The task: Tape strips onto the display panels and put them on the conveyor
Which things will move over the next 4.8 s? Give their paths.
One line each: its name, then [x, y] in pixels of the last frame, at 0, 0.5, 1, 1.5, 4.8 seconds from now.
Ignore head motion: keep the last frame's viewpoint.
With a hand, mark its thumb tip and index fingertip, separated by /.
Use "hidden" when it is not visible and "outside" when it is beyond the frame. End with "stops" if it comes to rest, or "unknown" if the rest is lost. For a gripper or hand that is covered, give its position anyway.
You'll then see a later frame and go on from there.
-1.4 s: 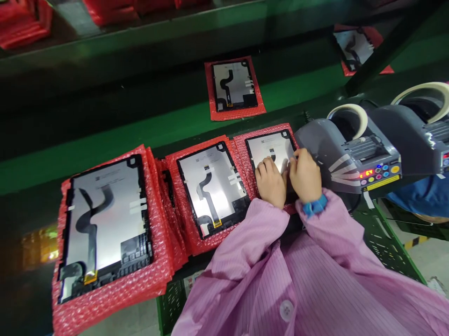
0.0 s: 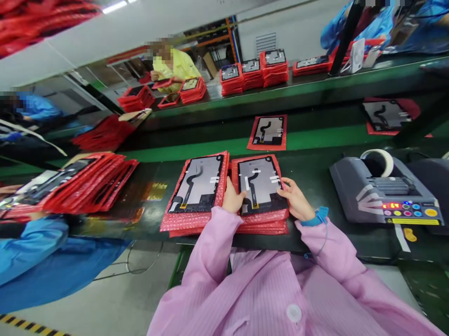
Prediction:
display panel on red bubble wrap: [269, 132] [260, 128] [251, 128] [310, 183] hidden
display panel on red bubble wrap: [387, 116] [387, 116] [387, 116] [387, 116] [258, 186]
left hand: [245, 191]/[233, 175] [231, 207]/[233, 191] [235, 211]/[234, 191] [283, 192]/[290, 195] unknown
right hand: [277, 189]/[281, 180] [275, 139]/[279, 142] [261, 128]/[261, 130] [330, 196]/[328, 194] [274, 202]/[273, 195]

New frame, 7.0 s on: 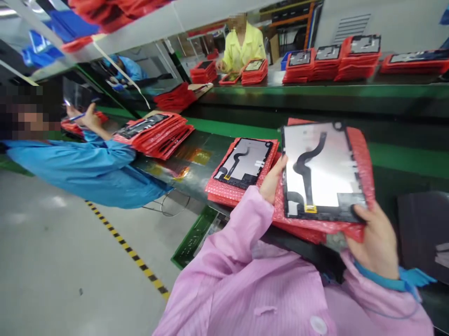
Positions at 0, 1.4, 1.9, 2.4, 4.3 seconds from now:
display panel on red bubble wrap: [323, 173] [301, 194] [299, 194] [287, 188] [275, 183]
display panel on red bubble wrap: outside outside outside outside [408, 162]
stack of display panels in red wrap: [244, 163] [233, 161] [236, 156] stops
left hand: [287, 155]/[295, 156] [221, 157]/[228, 165] unknown

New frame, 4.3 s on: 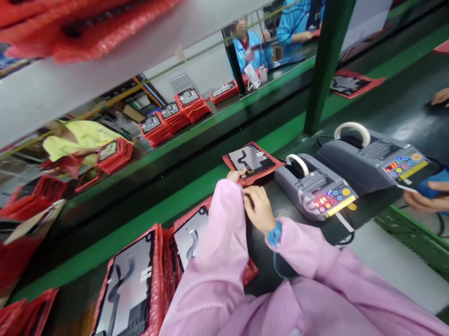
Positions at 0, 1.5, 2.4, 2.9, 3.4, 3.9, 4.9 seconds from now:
display panel on red bubble wrap: [251, 161] [257, 213] stops
left hand: [241, 164]/[243, 165] [242, 243]/[241, 234] [246, 234]/[239, 227] [257, 234]/[256, 226] [262, 235]/[258, 226] stops

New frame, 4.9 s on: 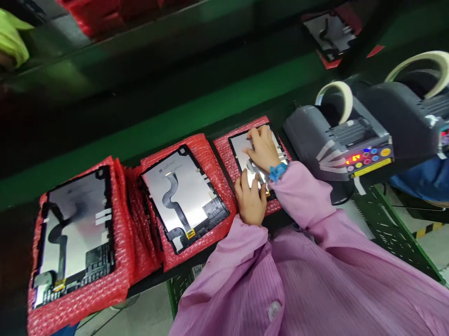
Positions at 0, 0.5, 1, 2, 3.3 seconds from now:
display panel on red bubble wrap: [257, 161] [257, 161] [257, 161] [257, 161] [277, 174]
left hand: [262, 184]/[258, 176] [269, 174]/[262, 159] [269, 171]/[258, 155] [271, 169]/[258, 152] [253, 197]/[230, 177]

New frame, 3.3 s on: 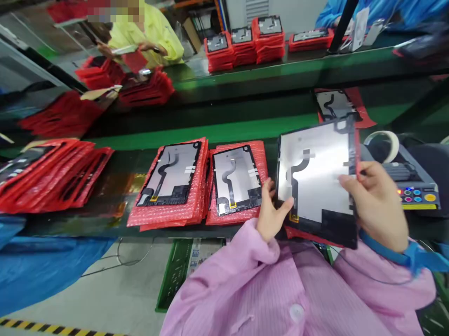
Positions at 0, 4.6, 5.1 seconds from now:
display panel on red bubble wrap: [237, 179] hidden [182, 173]
display panel on red bubble wrap: [318, 182] [234, 178] [234, 178]

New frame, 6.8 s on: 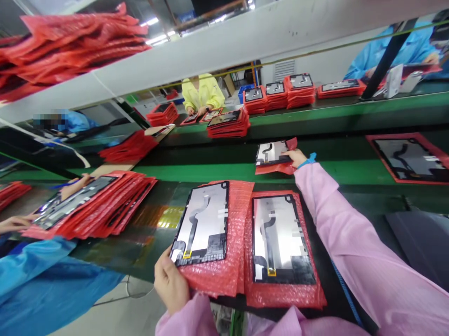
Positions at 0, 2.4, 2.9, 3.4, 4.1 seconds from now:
display panel on red bubble wrap: [408, 159] [408, 159] [368, 161] [339, 162] [370, 271]
left hand: [164, 260]/[169, 249] [175, 194]/[193, 200] unknown

